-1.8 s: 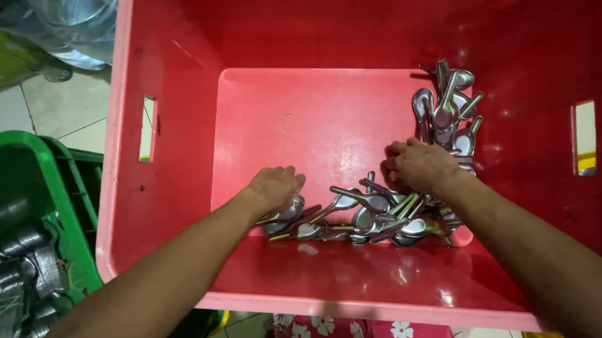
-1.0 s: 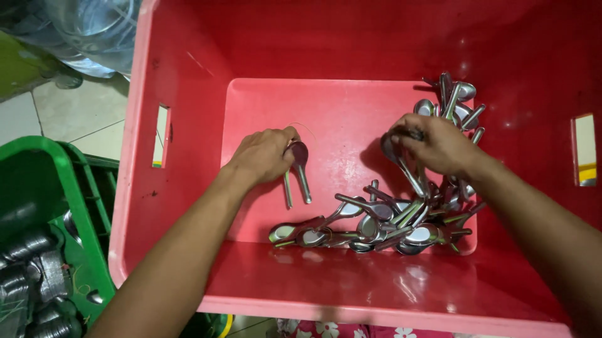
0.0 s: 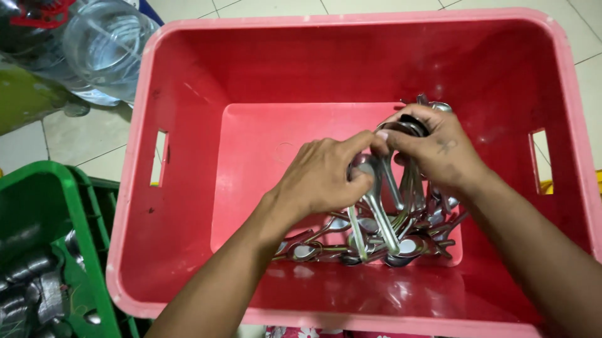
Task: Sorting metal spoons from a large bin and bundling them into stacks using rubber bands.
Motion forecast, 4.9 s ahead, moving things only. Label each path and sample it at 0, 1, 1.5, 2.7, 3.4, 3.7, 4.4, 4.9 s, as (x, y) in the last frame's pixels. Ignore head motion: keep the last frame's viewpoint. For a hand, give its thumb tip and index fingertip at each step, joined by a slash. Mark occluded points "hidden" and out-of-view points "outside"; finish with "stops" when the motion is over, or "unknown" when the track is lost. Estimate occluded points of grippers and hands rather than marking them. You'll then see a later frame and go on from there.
stack of metal soup spoons: (406, 150) (415, 151) (412, 143) (452, 126) (421, 128) (459, 105) (418, 126) (425, 122)
pair of metal soup spoons: (368, 192) (355, 165) (356, 176) hidden hidden hidden hidden hidden
small bunch of metal soup spoons: hidden hidden hidden (382, 189) (358, 194) (345, 178) (357, 185) (355, 196)
left hand: (354, 176)/(380, 152) (348, 145)/(352, 122) (349, 131)/(359, 123) (376, 197)/(369, 189) (385, 140)/(409, 151) (363, 136)/(382, 159) (377, 141)/(399, 162) (385, 157)/(388, 191)
right hand: (385, 139)/(382, 134) (402, 124)/(396, 119) (405, 132)/(396, 112) (435, 110)/(441, 91) (404, 124)/(408, 103) (464, 95)/(465, 65) (399, 121)/(402, 97) (406, 129)/(411, 101)

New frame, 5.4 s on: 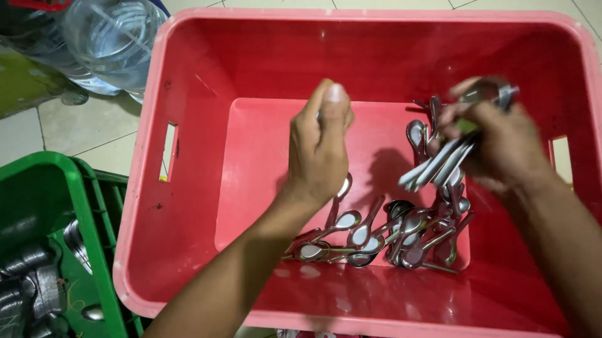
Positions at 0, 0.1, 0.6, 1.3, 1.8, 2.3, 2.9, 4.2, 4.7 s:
stack of metal soup spoons: (461, 136) (431, 160) (460, 123) (466, 134) (446, 139) (425, 159) (458, 128) (432, 139) (486, 125)
metal soup spoon: hidden hidden hidden (325, 156) (378, 156) hidden hidden hidden hidden
metal soup spoon: (341, 191) (341, 191) (341, 191) (341, 191) (341, 191) (341, 191) (340, 192) (404, 149) hidden
left hand: (343, 101)/(350, 129) (342, 107)/(357, 127) (405, 160)/(394, 115) (327, 169)/(306, 168) (372, 138)/(365, 135) (400, 129)/(411, 134) (328, 195)/(325, 197) (392, 128)/(397, 164) (350, 211)/(350, 197)
right hand: (459, 107)/(454, 95) (422, 124)/(412, 130) (469, 111)/(463, 86) (450, 103)/(451, 97) (436, 120)/(428, 111) (413, 157)/(407, 135) (439, 115)/(444, 103) (414, 145)/(417, 113) (485, 108)/(488, 70)

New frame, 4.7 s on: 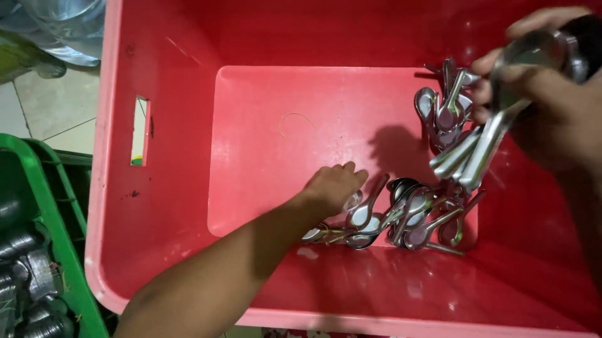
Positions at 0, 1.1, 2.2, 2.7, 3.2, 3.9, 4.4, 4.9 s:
stack of metal soup spoons: (513, 94) (469, 117) (421, 142) (508, 89) (556, 81) (452, 127) (398, 173) (350, 209)
metal soup spoon: (365, 208) (365, 208) (389, 80) hidden hidden hidden hidden hidden
left hand: (352, 193)/(352, 179) (365, 185)/(358, 179) (383, 70)/(387, 68) (390, 183)/(385, 162) (313, 195)/(319, 191) (388, 184)/(391, 166) (396, 233)/(383, 220) (373, 251)/(366, 281)
right hand: (513, 72)/(520, 23) (458, 105)/(459, 82) (397, 139)/(406, 109) (535, 50)/(554, 24) (601, 37)/(584, 28) (452, 112)/(455, 58) (389, 157)/(415, 45) (379, 179)/(355, 128)

